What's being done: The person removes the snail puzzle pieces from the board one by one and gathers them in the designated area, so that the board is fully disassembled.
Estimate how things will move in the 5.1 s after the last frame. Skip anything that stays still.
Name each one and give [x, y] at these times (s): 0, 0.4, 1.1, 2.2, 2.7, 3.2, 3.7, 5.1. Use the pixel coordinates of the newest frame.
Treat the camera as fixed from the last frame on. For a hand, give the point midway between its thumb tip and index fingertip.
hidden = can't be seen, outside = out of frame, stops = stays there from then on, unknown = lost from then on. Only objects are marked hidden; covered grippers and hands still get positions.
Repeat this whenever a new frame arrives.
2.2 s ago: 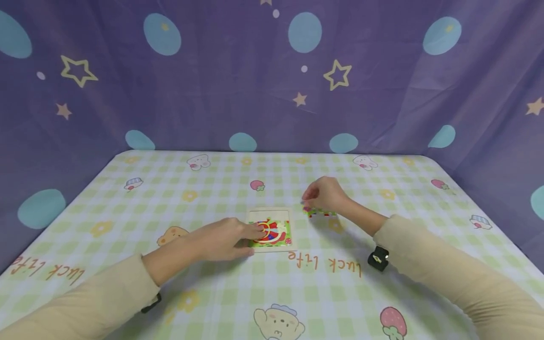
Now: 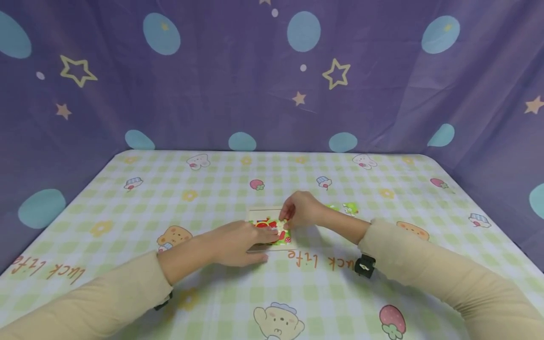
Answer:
green puzzle piece with red patch: [283, 226] [282, 226] [283, 226] [289, 225] [314, 226] [341, 225] [350, 223] [354, 224]
left hand: [268, 247] [268, 246] [267, 246] [266, 245] [266, 245] [267, 244] [266, 246] [256, 250]
right hand: [277, 225] [277, 225] [276, 223] [286, 222] [310, 222] [337, 219] [347, 219] [346, 213]

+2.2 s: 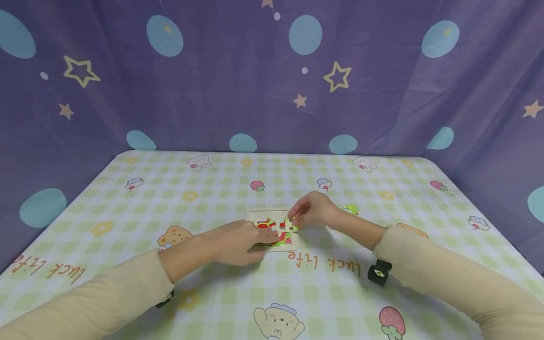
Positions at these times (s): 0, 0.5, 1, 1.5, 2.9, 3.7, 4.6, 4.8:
green puzzle piece with red patch: [290, 226] [315, 227] [342, 226] [350, 224] [355, 226] stops
left hand: [267, 246] [267, 246] [268, 245] [267, 246] [257, 250] stops
right hand: [287, 222] [311, 223] [337, 220] [347, 221] [346, 214] [285, 217] [265, 224] [265, 221]

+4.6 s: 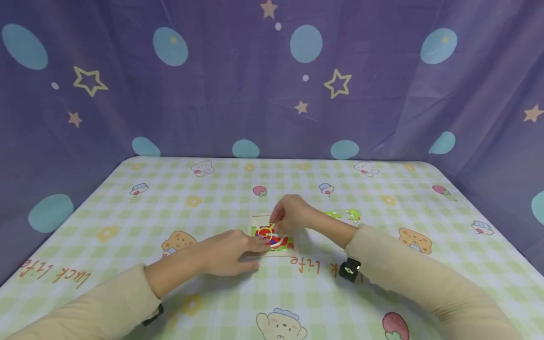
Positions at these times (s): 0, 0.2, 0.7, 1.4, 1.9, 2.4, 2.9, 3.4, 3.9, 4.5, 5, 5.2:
red and yellow spiral puzzle piece: [272, 232] [271, 232] [267, 231] [269, 229] [279, 227] [308, 230] [331, 231] [333, 231] [335, 231] stops
right hand: [268, 228] [267, 225] [263, 222] [266, 224] [275, 222] [303, 223] [324, 224] [328, 225] [329, 221] [310, 218] [282, 227] [276, 230]

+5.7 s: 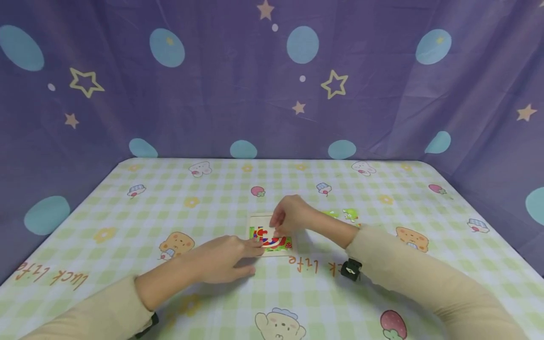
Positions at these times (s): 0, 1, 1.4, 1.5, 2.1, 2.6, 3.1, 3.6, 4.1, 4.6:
green and red snail puzzle piece: [258, 232] [259, 232] [258, 231] [258, 231] [257, 231] [257, 229] [287, 226] [311, 231] stops
right hand: [267, 233] [259, 233] [259, 229] [258, 228] [255, 226] [255, 224] [285, 221] [307, 226] [311, 228] [299, 227]

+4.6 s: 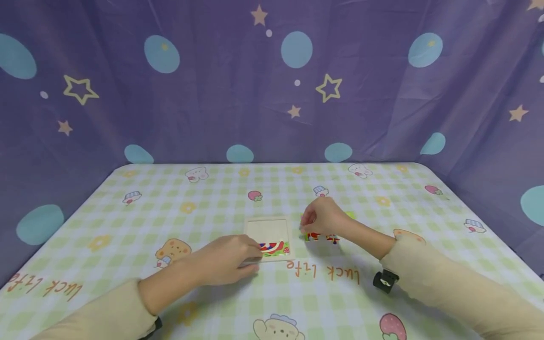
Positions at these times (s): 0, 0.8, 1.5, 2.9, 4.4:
puzzle piece with snail tail and mushroom: [283, 248] [282, 249] [282, 248] [287, 247] [361, 248]
right hand: [297, 230] [274, 246] [276, 243] [282, 241] [351, 245]

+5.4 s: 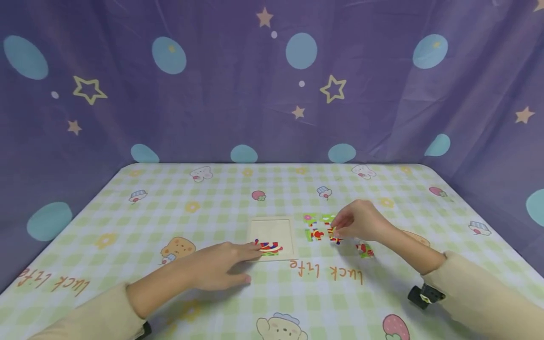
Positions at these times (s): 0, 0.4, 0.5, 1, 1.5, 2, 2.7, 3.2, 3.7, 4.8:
red, white and blue striped puzzle piece: [270, 248] [270, 248] [270, 248] [269, 248] [269, 248] [268, 248] [275, 248] [298, 247] [333, 251] [342, 252]
right hand: [328, 232] [299, 230] [292, 230] [269, 244] [265, 247] [264, 246] [270, 245] [294, 243] [327, 249] [309, 240]

